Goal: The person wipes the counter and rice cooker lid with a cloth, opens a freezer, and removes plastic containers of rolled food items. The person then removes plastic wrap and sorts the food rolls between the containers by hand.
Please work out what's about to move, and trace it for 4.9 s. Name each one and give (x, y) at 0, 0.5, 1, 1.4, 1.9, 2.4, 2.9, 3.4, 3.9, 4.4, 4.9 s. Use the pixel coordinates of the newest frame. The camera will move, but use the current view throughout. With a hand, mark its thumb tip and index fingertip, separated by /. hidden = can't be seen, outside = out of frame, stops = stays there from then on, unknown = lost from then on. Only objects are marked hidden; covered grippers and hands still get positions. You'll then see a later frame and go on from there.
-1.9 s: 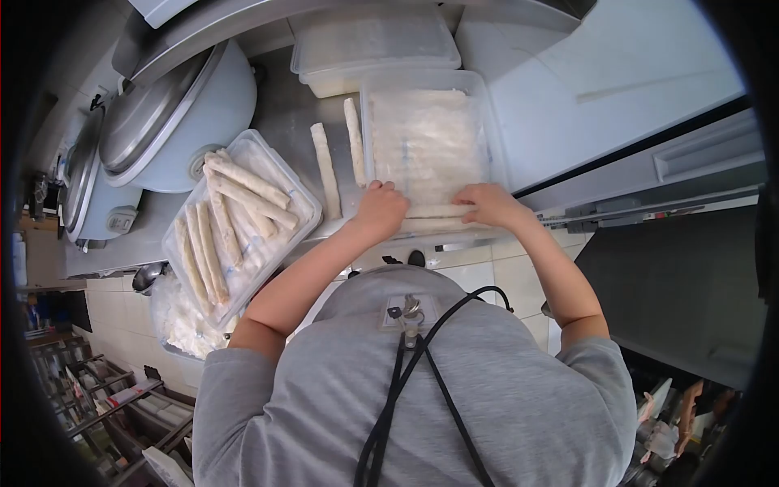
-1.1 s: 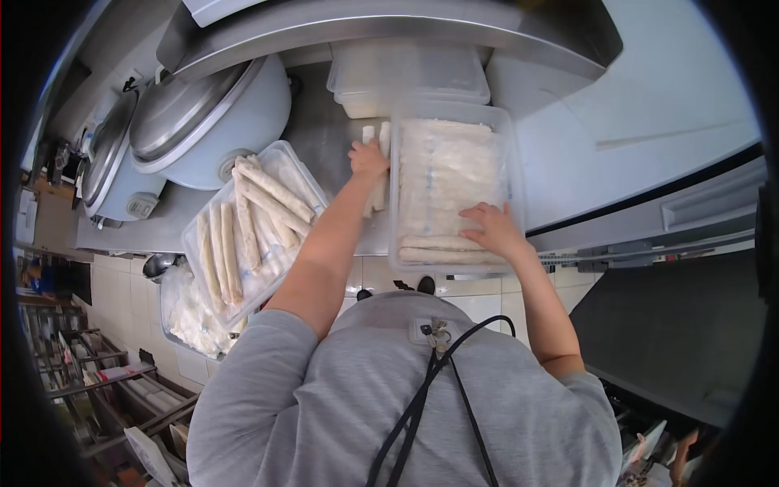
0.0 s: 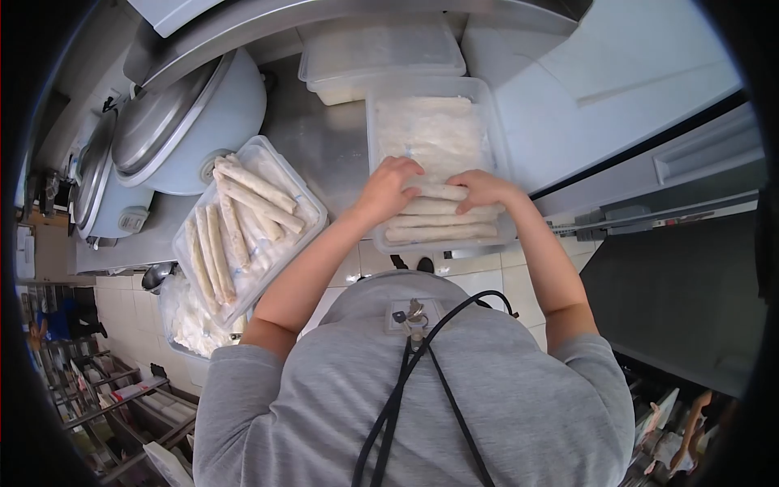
clear plastic liner sheet: (433, 144) (433, 144) (447, 174) (454, 191) (445, 191) (443, 192) (442, 189) (440, 194) (448, 186) (440, 146) (433, 112)
slab of stuck-together food rolls: hidden hidden (432, 124) (425, 133) (427, 133) (431, 136) (427, 133) (429, 133) (454, 97) (448, 142) (432, 155)
left hand: (414, 185)/(415, 168) (407, 209)/(407, 190) (431, 181)/(436, 157) (429, 218)/(433, 188) (424, 216)/(433, 185) (424, 216)/(433, 186) (426, 216)/(433, 185) (423, 216)/(432, 186) (422, 201)/(433, 176) (413, 125)/(418, 123) (413, 120)/(411, 115)
right hand: (461, 212)/(448, 188) (473, 205)/(467, 186) (463, 175)/(456, 170) (453, 104)/(460, 99) (448, 101)/(461, 91) (466, 115)/(465, 118) (473, 113)/(477, 110) (465, 117)/(478, 108) (520, 87)/(522, 79) (494, 133)/(504, 115) (464, 145)/(483, 120)

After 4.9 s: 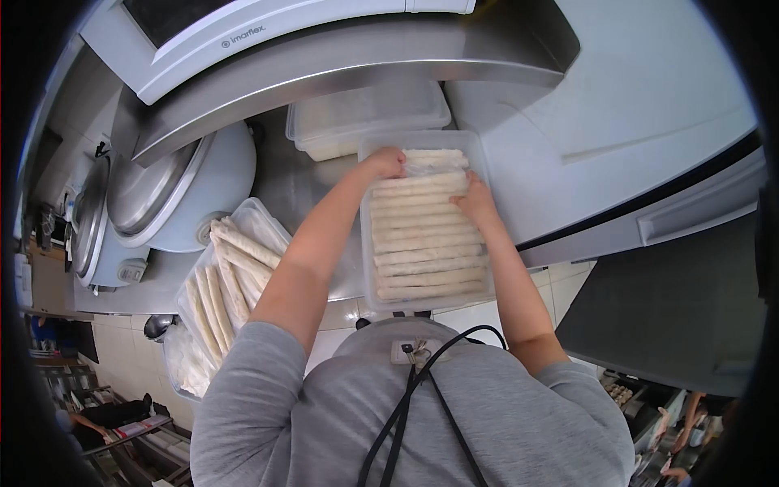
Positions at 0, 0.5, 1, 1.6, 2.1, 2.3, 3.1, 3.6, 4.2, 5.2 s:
clear plastic liner sheet: (420, 172) (428, 172) (429, 188) (424, 183) (425, 182) (429, 198) (422, 243) (416, 242) (412, 239) (423, 251)
slab of stuck-together food rolls: (421, 212) (425, 211) (435, 235) (422, 238) (427, 239) (433, 274) (450, 292) stops
stuck-together white food rolls: (433, 158) (433, 158) (433, 158) (433, 158) (433, 158) (433, 158) (406, 159) (407, 160) (415, 157) (447, 226)
left hand: (401, 176)/(399, 170) (413, 203)/(412, 176) (411, 181)/(402, 180) (410, 171)/(405, 173) (408, 167)/(399, 167) (413, 165)/(407, 165) (433, 299)/(430, 278) (430, 299)/(432, 276) (430, 298)/(430, 278) (429, 309)/(427, 288)
right hand: (452, 199)/(470, 172) (451, 204)/(461, 172) (481, 236)/(484, 215) (438, 241)/(427, 200) (445, 223)/(442, 203) (448, 264)/(443, 247) (434, 163)/(451, 148) (434, 174)/(449, 150) (456, 143)/(458, 142) (508, 207)/(499, 205)

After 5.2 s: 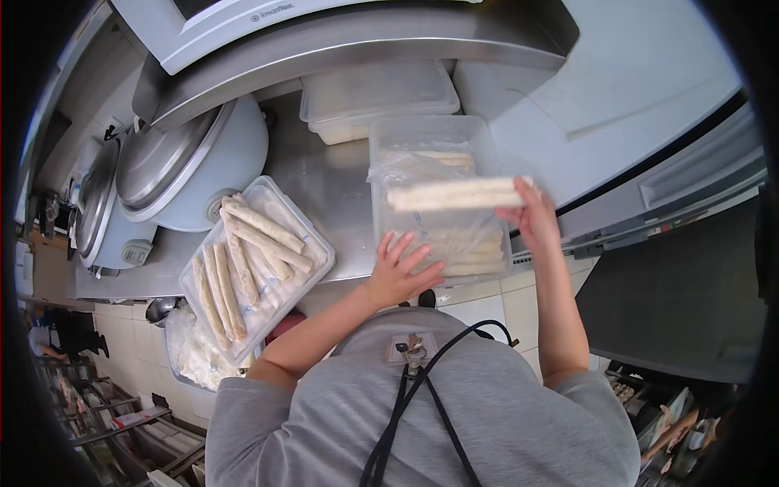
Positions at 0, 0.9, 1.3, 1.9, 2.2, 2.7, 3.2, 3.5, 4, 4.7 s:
clear plastic liner sheet: (436, 222) (442, 235) (447, 233) (446, 230) (446, 234) (450, 233) (439, 231) (444, 233) (445, 236) (432, 233)
bunch of three food rolls: (443, 159) (443, 159) (421, 161) (417, 157) (412, 157) (398, 81) (374, 80) stops
bunch of cream food rolls: hidden (429, 191) (429, 191) (429, 191) (429, 191) (429, 191) (423, 193) (422, 190) (417, 203) (389, 90)
left hand: (440, 281)/(440, 256) (443, 286)/(447, 227) (440, 287)/(444, 242) stops
right hand: (517, 180)/(508, 181) (465, 232)/(449, 227) (432, 172)/(429, 149) (434, 173)/(428, 152) (436, 168)/(428, 150) (399, 80)/(403, 61) (412, 187)/(413, 169) (423, 200)/(417, 172) (428, 209)/(406, 192) (398, 66)/(398, 63)

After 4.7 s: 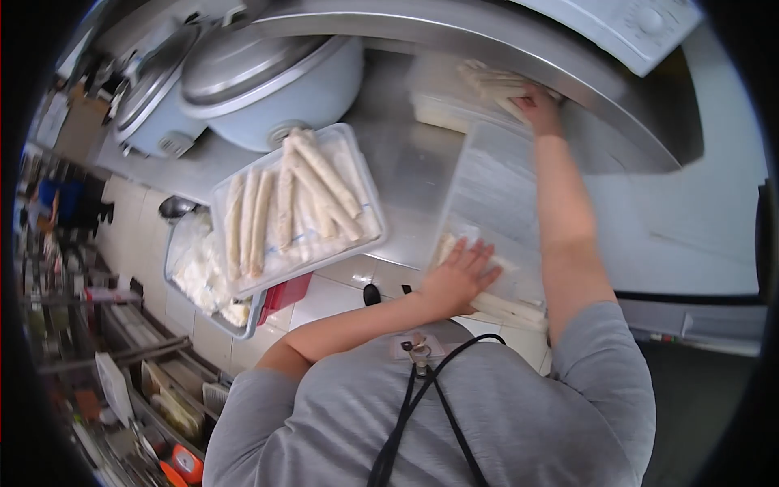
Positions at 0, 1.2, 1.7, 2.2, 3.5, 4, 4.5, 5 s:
clear plastic liner sheet: (493, 258) (496, 257) (506, 268) (490, 253) (484, 248) (503, 264) (490, 248) (480, 250)
pair of frosty food rolls: (325, 183) (501, 156) (504, 172) (504, 166) hidden (497, 167) stops
pair of frosty food rolls: (302, 207) (302, 207) (302, 207) (302, 207) (381, 149) (493, 192) (487, 179) (483, 193)
left hand: (472, 309)/(499, 268) (473, 310)/(498, 270) (474, 310)/(502, 269) (474, 307)/(496, 265) (474, 311)/(497, 269) (475, 307)/(500, 267) (473, 310)/(498, 268) (488, 290)/(494, 256)
right hand: (523, 81)/(523, 78) (494, 169)/(490, 131) (524, 199)/(521, 189) (496, 184)/(488, 175) (378, 127)/(361, 70) (498, 198)/(487, 172) (488, 188)/(484, 181) (261, 225)/(240, 224)

